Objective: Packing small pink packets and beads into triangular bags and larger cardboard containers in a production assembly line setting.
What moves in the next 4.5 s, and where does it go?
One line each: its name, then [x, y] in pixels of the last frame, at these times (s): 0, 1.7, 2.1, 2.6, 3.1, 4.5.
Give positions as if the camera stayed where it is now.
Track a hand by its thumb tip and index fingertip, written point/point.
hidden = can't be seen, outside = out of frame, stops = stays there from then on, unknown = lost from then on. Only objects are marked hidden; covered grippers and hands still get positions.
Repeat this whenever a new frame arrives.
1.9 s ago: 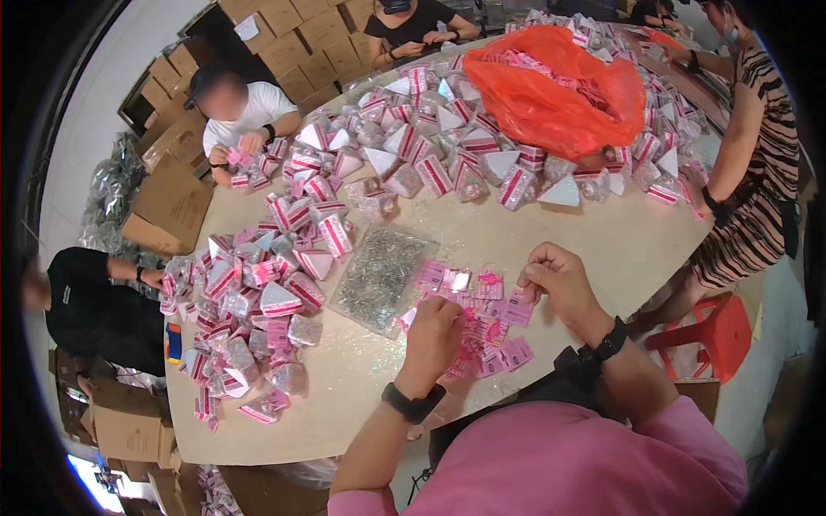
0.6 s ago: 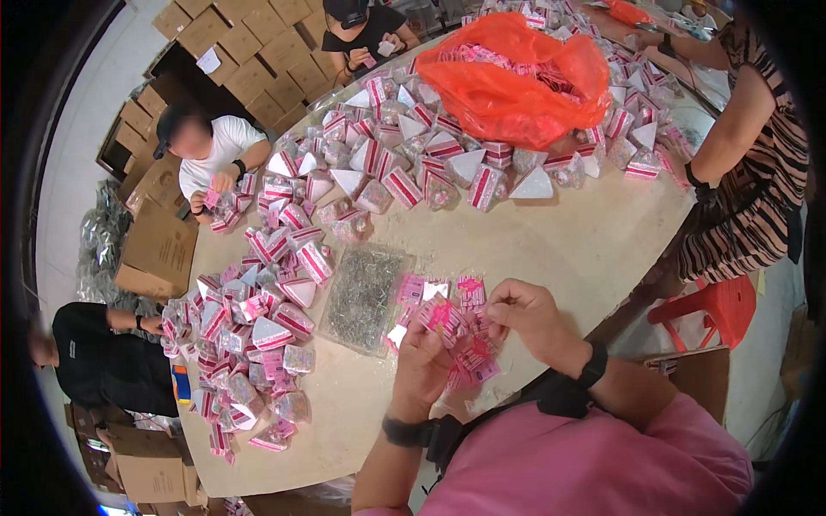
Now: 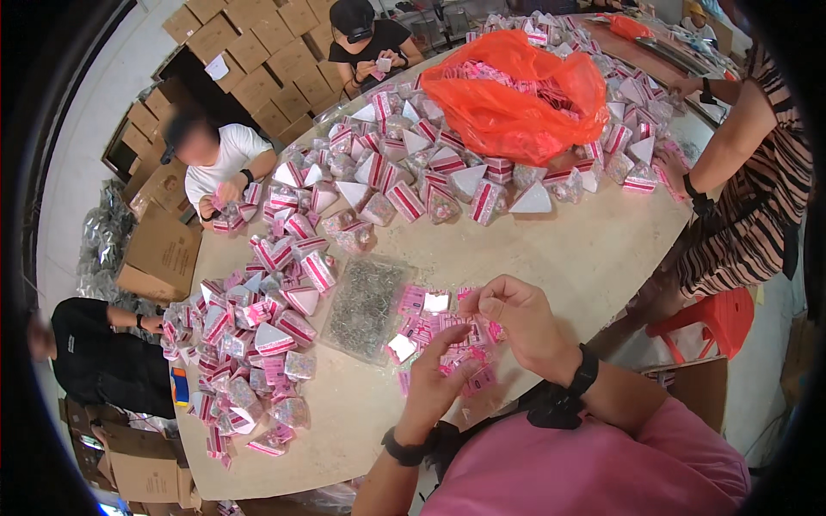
glittery cake-slice ornament: [532, 200] [532, 200] [532, 200] [532, 200] [541, 207] [396, 358]
pink hang tag with string: [490, 328] hidden hidden [574, 326] [579, 336] hidden
left hand: [478, 360]/[465, 325] [451, 344]/[454, 358] [461, 325]/[464, 338] [524, 230]/[518, 209] [540, 217]/[543, 185] [350, 365]/[390, 317]
right hand: [480, 303]/[478, 302] [465, 359]/[465, 348] [492, 336]/[489, 329] [575, 285]/[568, 291] [581, 296]/[572, 301] [433, 377]/[422, 373]

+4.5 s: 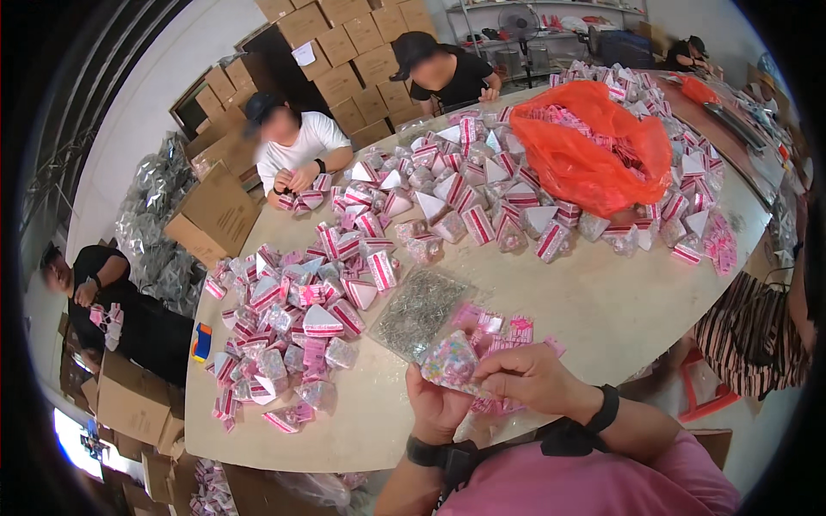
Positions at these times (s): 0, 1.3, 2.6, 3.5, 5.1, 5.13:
glittery cake-slice ornament: [452, 362] [373, 370] [376, 372] [381, 374] [398, 360] [397, 360]
left hand: [409, 359]/[454, 325] [372, 393]/[354, 355] [396, 388]/[351, 361] [402, 384]/[356, 362] [399, 386]/[371, 365] [399, 386]/[371, 367]
right hand: [487, 384]/[477, 379] [412, 386]/[409, 379] [426, 377]/[423, 373] [429, 374]/[425, 373] [427, 381]/[424, 380] [427, 382]/[424, 380]

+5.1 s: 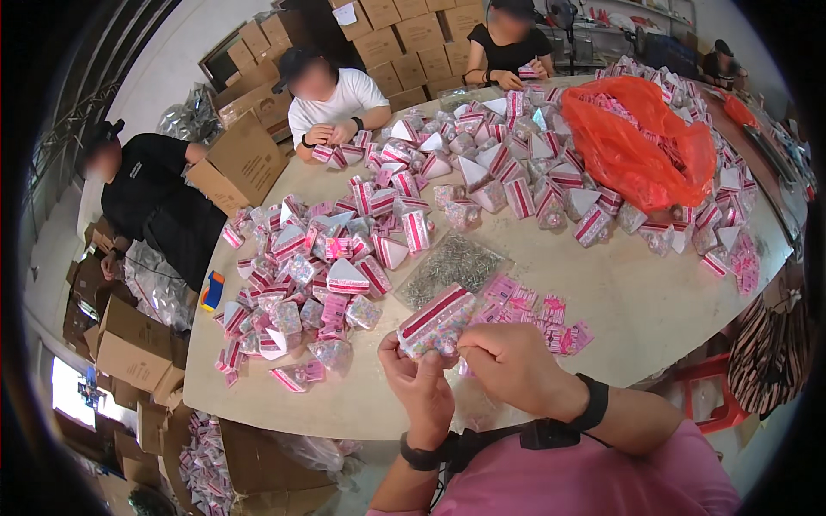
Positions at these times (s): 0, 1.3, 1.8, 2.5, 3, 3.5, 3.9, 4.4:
glittery cake-slice ornament: [436, 322] [435, 328] [441, 318] [444, 316] [453, 319] [497, 323] [502, 329] [506, 343]
left hand: [434, 351]/[403, 328] [452, 354]/[408, 327] [460, 346]/[436, 315] [458, 345]/[439, 315] [466, 350]/[447, 318] [497, 345]/[490, 321] [494, 347]/[480, 332] [545, 417]/[533, 403]
right hand: [468, 350]/[464, 347] [478, 346]/[476, 351] [478, 342]/[473, 348] [483, 355]/[475, 360] [496, 364]/[484, 363] [543, 354]/[534, 337] [563, 357]/[560, 343] [545, 406]/[544, 394]

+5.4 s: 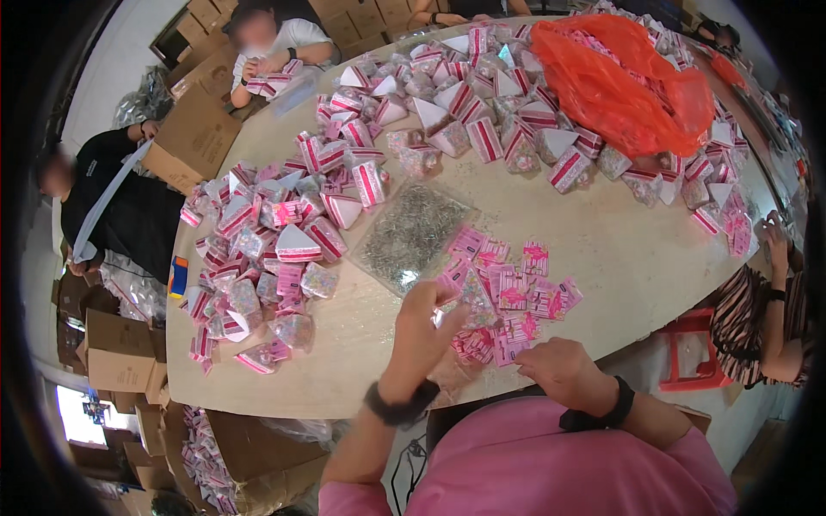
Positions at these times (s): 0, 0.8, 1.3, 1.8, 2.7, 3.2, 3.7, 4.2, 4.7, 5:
glittery cake-slice ornament: [474, 302] [441, 290] [413, 300] [386, 301] [383, 302] [395, 295] [385, 299] [382, 305] [389, 296] [382, 302]
left hand: [465, 307]/[451, 295] [433, 296]/[434, 271] [385, 294]/[407, 273] [375, 310]/[368, 278] [390, 310]/[362, 289] [399, 304]/[373, 285] [411, 314]/[357, 292] [419, 317]/[350, 297] [408, 320]/[358, 295] [421, 321]/[347, 304]
right hand: [524, 376]/[520, 366] [502, 356]/[497, 355] [467, 330]/[461, 321] [452, 341]/[453, 330] [453, 342]/[458, 332] [455, 341]/[464, 329] [453, 331]/[453, 323] [449, 321]/[446, 318] [447, 311]/[445, 310] [448, 309]/[447, 310]

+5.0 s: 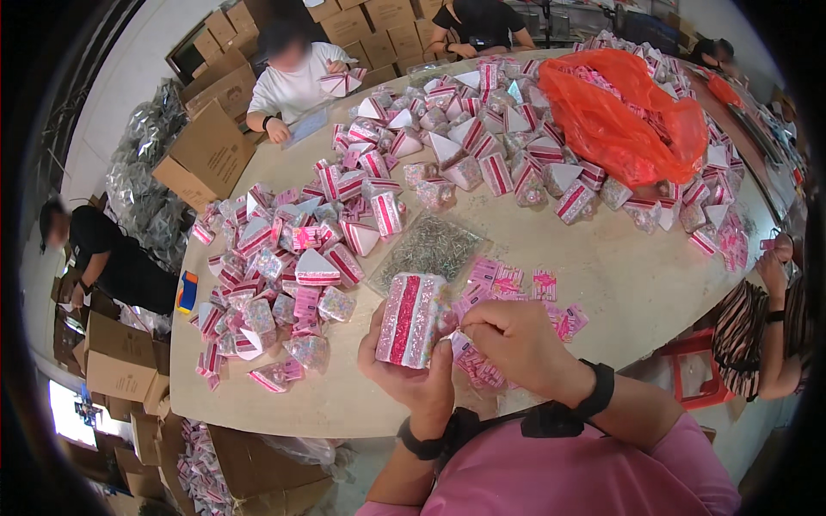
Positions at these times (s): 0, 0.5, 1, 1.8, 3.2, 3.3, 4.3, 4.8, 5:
glittery cake-slice ornament: [413, 320] [417, 320] [423, 314] [437, 308] [445, 312] [445, 312] [465, 328] stops
left hand: [445, 339]/[375, 323] [444, 341]/[375, 325] [450, 333]/[385, 316] [433, 329]/[408, 310] [435, 326]/[415, 312] [435, 326]/[416, 312] [464, 349]/[440, 328] [511, 387]/[504, 383] [505, 392]/[499, 394]
right hand: [470, 328]/[468, 329] [468, 329]/[463, 336] [473, 318]/[471, 323] [483, 312]/[478, 313] [513, 319]/[498, 313] [514, 319]/[499, 312] [531, 343]/[527, 342] [512, 386]/[511, 379] [508, 390]/[507, 383]

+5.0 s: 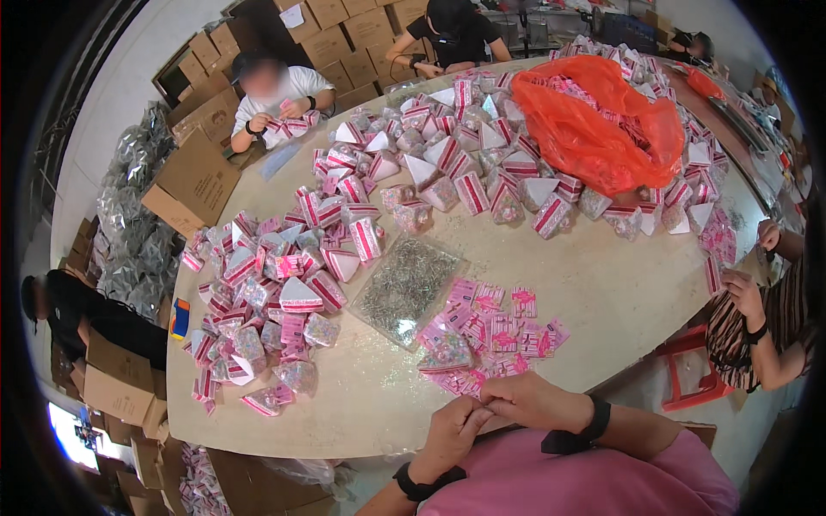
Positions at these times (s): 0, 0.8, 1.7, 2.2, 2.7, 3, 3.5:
glittery cake-slice ornament: [447, 352] [447, 352] [451, 351] [447, 352] [448, 354] [452, 343] [424, 348]
left hand: [487, 410]/[482, 412] [490, 416]/[486, 417] [442, 364]/[427, 353] [447, 374]/[423, 347] [441, 367]/[430, 346] [443, 357]/[440, 342] [418, 367]/[412, 345]
right hand: [488, 409]/[487, 402] [495, 416]/[494, 413] [501, 408]/[498, 401] [498, 393]/[494, 389] [489, 379]/[484, 375] [494, 370]/[489, 370] [475, 369]/[468, 364]

